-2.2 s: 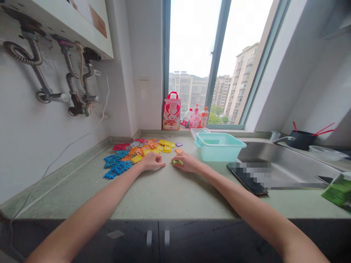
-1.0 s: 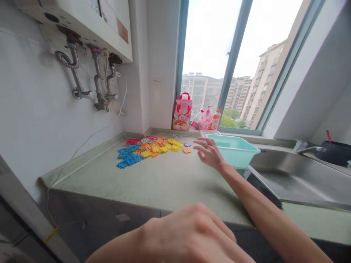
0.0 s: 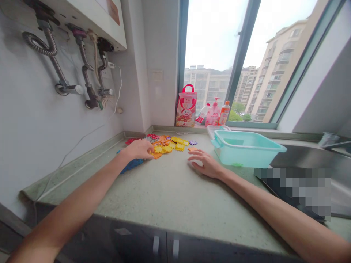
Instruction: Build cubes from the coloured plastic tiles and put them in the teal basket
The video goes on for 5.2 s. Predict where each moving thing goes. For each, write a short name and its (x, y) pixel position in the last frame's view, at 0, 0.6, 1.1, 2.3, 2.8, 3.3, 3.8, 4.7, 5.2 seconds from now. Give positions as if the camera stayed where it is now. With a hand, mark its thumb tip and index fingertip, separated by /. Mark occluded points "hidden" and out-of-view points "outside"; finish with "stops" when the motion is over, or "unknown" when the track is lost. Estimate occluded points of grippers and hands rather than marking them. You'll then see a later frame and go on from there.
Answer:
bunch of yellow plastic tiles: (173, 145) (173, 145) (184, 153) (194, 165) (194, 164) (204, 163) (196, 158) (200, 160) (200, 164)
left hand: (153, 158)/(151, 155) (162, 149)/(163, 148) (170, 164)/(174, 157) (165, 159)/(161, 157) (182, 149)/(183, 147) (185, 151)/(188, 150) (179, 142)/(181, 140) (190, 142)/(189, 141) (185, 165)/(183, 162)
right hand: (192, 163)/(187, 163) (190, 170)/(183, 168) (188, 171)/(181, 161) (186, 177)/(186, 165) (187, 177)/(186, 165) (192, 161)/(195, 158) (192, 160)/(191, 152) stops

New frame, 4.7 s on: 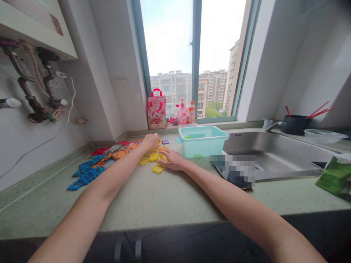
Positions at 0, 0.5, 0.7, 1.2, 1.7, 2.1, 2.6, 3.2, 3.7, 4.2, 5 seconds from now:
bunch of yellow plastic tiles: (155, 159) (153, 161) (155, 161) (155, 166) (151, 170) (149, 173) stops
left hand: (160, 144)/(159, 143) (150, 167)/(149, 164) (153, 162)/(154, 152) (153, 167)/(155, 159) (136, 158)/(142, 158) (141, 162)/(149, 161) (141, 165)/(143, 160) (140, 166)/(143, 158) (134, 174)/(144, 164) (138, 174)/(142, 166) (139, 171)/(144, 162)
right hand: (157, 162)/(158, 153) (158, 162)/(159, 154) (159, 160)/(157, 152) (158, 159)/(157, 152) (155, 163)/(155, 155) (154, 170)/(148, 167) (160, 157)/(157, 154) (164, 164)/(162, 161) (158, 165)/(157, 162) (158, 174)/(158, 169) (159, 172)/(160, 167)

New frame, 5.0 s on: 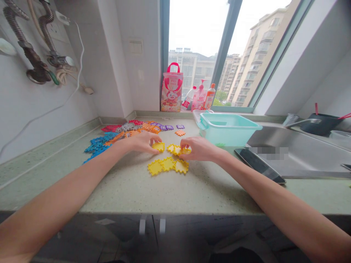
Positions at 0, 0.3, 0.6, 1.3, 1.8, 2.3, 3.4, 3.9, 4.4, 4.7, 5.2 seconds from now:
bunch of yellow plastic tiles: (170, 156) (171, 154) (173, 154) (171, 150) (171, 146) (172, 143) (171, 141) (169, 143) stops
left hand: (158, 153)/(161, 144) (161, 149)/(168, 140) (168, 152)/(176, 144) (170, 154)/(172, 136) (168, 154)/(173, 138) (170, 152)/(174, 138) (170, 151)/(171, 139) (171, 151)/(170, 140) (169, 152)/(170, 138) (170, 152)/(170, 140) (159, 159)/(156, 150)
right hand: (181, 156)/(182, 151) (188, 150)/(186, 145) (189, 156)/(185, 149) (183, 145)/(182, 139) (176, 147)/(174, 140) (175, 151)/(171, 141) (175, 138)/(173, 134) (172, 147)/(167, 143) (177, 169)/(173, 168) (178, 142)/(173, 133) (169, 146)/(165, 139)

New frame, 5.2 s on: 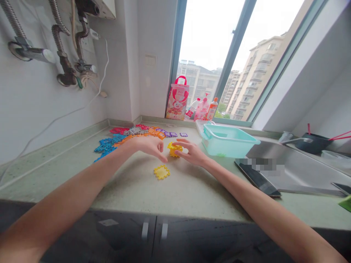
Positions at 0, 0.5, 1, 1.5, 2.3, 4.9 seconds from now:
left hand: (167, 164)/(163, 155) (166, 156)/(169, 148) (179, 149)/(178, 146) (179, 150)/(175, 135) (177, 161)/(179, 140) (176, 163)/(180, 155)
right hand: (175, 152)/(172, 146) (178, 150)/(173, 146) (178, 154)/(178, 139) (175, 151)/(171, 140) (177, 159)/(173, 146) unknown

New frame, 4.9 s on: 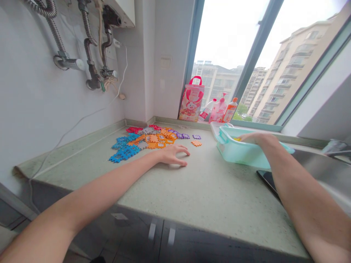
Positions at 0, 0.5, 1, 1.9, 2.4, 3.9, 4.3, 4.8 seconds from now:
left hand: (187, 166)/(191, 157) (187, 166)/(191, 158) (186, 165)/(191, 158) (186, 167)/(189, 157) (187, 166)/(190, 157) (175, 142)/(171, 139) (166, 140)/(163, 134) (172, 140)/(170, 135)

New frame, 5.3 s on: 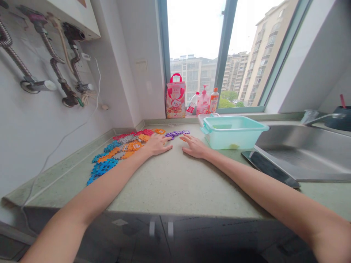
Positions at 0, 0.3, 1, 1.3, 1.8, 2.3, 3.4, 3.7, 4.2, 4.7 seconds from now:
bunch of purple plastic tiles: (173, 134) (176, 137) (173, 138) (172, 138) (171, 136) (180, 160) (189, 157) stops
left hand: (172, 146)/(172, 138) (173, 147)/(177, 140) (161, 142)/(165, 134) (163, 140)/(167, 132) (161, 140)/(165, 133) (176, 150)/(179, 142) (180, 152)/(183, 145) (182, 153)/(186, 141) (184, 160)/(185, 147) (180, 156)/(173, 149)
right hand: (183, 148)/(180, 138) (183, 145)/(185, 137) (179, 151)/(176, 136) (173, 141)/(171, 133) (167, 136)/(171, 133) (172, 156)/(171, 150) (186, 147)/(183, 145) (186, 143)/(185, 138) (184, 146)/(183, 137) (193, 141)/(188, 143)

